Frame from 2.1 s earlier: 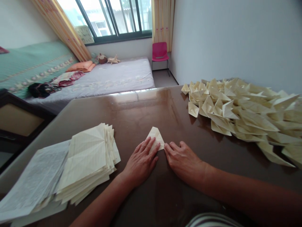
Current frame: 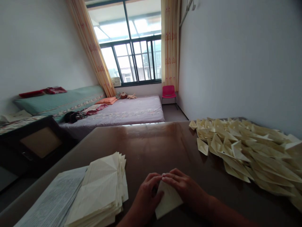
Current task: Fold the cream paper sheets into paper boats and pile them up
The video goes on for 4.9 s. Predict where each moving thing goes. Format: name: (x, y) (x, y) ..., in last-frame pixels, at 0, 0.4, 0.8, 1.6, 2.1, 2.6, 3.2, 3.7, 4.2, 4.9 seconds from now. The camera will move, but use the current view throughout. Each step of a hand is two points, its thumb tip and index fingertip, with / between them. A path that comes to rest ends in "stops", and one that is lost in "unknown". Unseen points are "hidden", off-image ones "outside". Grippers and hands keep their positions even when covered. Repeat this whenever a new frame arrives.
folded cream paper sheet: (167, 197) (164, 190) (166, 188) stops
left hand: (161, 193)/(165, 180) (160, 185)/(164, 182) (165, 200)/(166, 187) (162, 199)/(164, 188) (164, 204)/(163, 189) (158, 197)/(162, 191) (158, 200)/(159, 200) (156, 194)/(157, 195) (158, 184)/(159, 187) (156, 183)/(157, 180)
right hand: (170, 189)/(160, 180) (171, 185)/(164, 180) (173, 206)/(164, 181) (172, 197)/(167, 184) (172, 197)/(168, 184) (171, 197)/(168, 183) (173, 192)/(174, 194) (172, 190)/(167, 185) (173, 183)/(173, 185) (172, 176)/(175, 178)

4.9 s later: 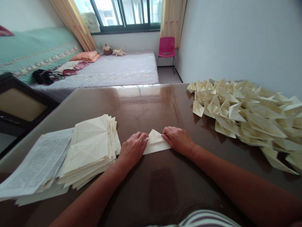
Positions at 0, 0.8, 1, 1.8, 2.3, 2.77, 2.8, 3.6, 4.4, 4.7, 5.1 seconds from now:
folded cream paper sheet: (155, 143) (157, 139) (157, 139) (156, 143) (158, 140) (154, 155) (154, 155) (152, 131) (157, 137) stops
left hand: (147, 141)/(148, 139) (153, 151)/(159, 143) (152, 151)/(157, 145) (140, 146)/(143, 147) (142, 146)/(145, 148) (153, 144)/(155, 137) (154, 145)/(155, 139) (145, 134)/(142, 131) (147, 139)/(145, 145) (148, 139)/(144, 143) (148, 138)/(145, 138)
right hand: (163, 135)/(166, 136) (164, 147)/(161, 143) (169, 149)/(163, 143) (163, 142)/(165, 137) (167, 135)/(167, 133) (162, 143)/(159, 137) (161, 143)/(159, 138) (163, 139)/(163, 141) (169, 136)/(172, 140) stops

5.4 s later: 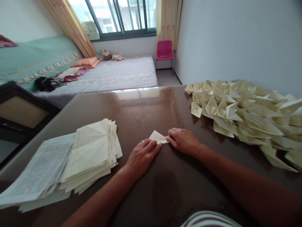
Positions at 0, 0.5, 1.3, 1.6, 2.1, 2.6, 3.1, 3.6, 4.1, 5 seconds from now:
folded cream paper sheet: (157, 138) (157, 138) (156, 139) (159, 141) (158, 142) (155, 139) (155, 139) (157, 140) (157, 141) (157, 131)
left hand: (156, 152)/(162, 144) (156, 152)/(161, 144) (152, 148)/(156, 142) (154, 147)/(159, 139) (154, 146)/(159, 138) (155, 148)/(158, 142) (155, 147)/(156, 143) (154, 146)/(157, 142) (154, 144)/(156, 136) (146, 138)/(145, 128)
right hand: (167, 137)/(172, 140) (172, 148)/(168, 145) (165, 144)/(166, 139) (165, 144)/(164, 140) (165, 142)/(164, 139) (164, 143)/(162, 143) (165, 142)/(162, 141) (162, 139)/(161, 137) (161, 142)/(162, 140) (169, 133)/(170, 136)

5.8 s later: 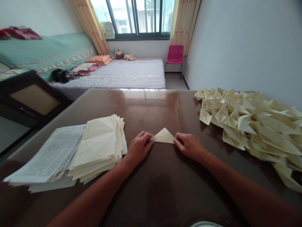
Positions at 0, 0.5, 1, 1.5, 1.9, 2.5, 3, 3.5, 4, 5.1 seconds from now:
left hand: (153, 141)/(154, 140) (153, 140)/(154, 140) (153, 137)/(154, 138) (152, 137)/(153, 137) (152, 135)/(152, 138) (150, 132)/(151, 132) (153, 135)/(152, 135) (156, 137)/(152, 145) (155, 137)/(148, 146) (156, 139)/(155, 127)

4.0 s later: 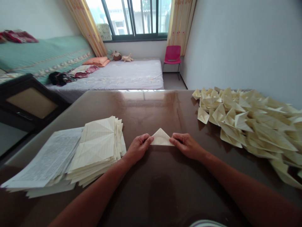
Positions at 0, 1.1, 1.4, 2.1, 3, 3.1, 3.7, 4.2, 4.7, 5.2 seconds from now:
folded cream paper sheet: (160, 138) (160, 136) (160, 136) (160, 136) (162, 146) (162, 146) (164, 148) (162, 147) (164, 147) (164, 146)
left hand: (154, 137)/(146, 147) (155, 140)/(153, 128) (154, 139)/(153, 129) (152, 137)/(153, 133) (161, 146)/(158, 150) (162, 150)/(160, 146) (161, 154)/(163, 149) (156, 149)/(156, 141) (157, 148)/(158, 149) (161, 156)/(169, 150)
right hand: (171, 140)/(179, 146) (168, 140)/(176, 148) (169, 139)/(176, 147) (170, 140)/(173, 146) (163, 156)/(158, 137) (163, 156)/(159, 137) (167, 152)/(160, 135) (170, 148)/(164, 143) (174, 147)/(168, 146) (169, 148)/(168, 148)

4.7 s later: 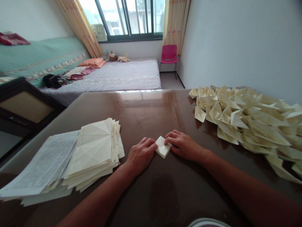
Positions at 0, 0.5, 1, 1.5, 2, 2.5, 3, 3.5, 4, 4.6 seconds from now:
left hand: (155, 148)/(157, 150) (160, 157)/(167, 150) (160, 156)/(164, 151) (159, 155)/(164, 150) (157, 152)/(160, 149) (158, 151)/(160, 150) (156, 145)/(157, 142) (157, 152)/(160, 148) (155, 155)/(158, 151) (156, 155)/(156, 156)
right hand: (172, 146)/(166, 146) (167, 148)/(167, 148) (165, 157)/(157, 142) (169, 153)/(161, 142) (169, 159)/(162, 144) (168, 147)/(165, 148) (164, 142)/(166, 142) (165, 142)/(165, 142) (170, 141)/(170, 142) (166, 149)/(167, 148)

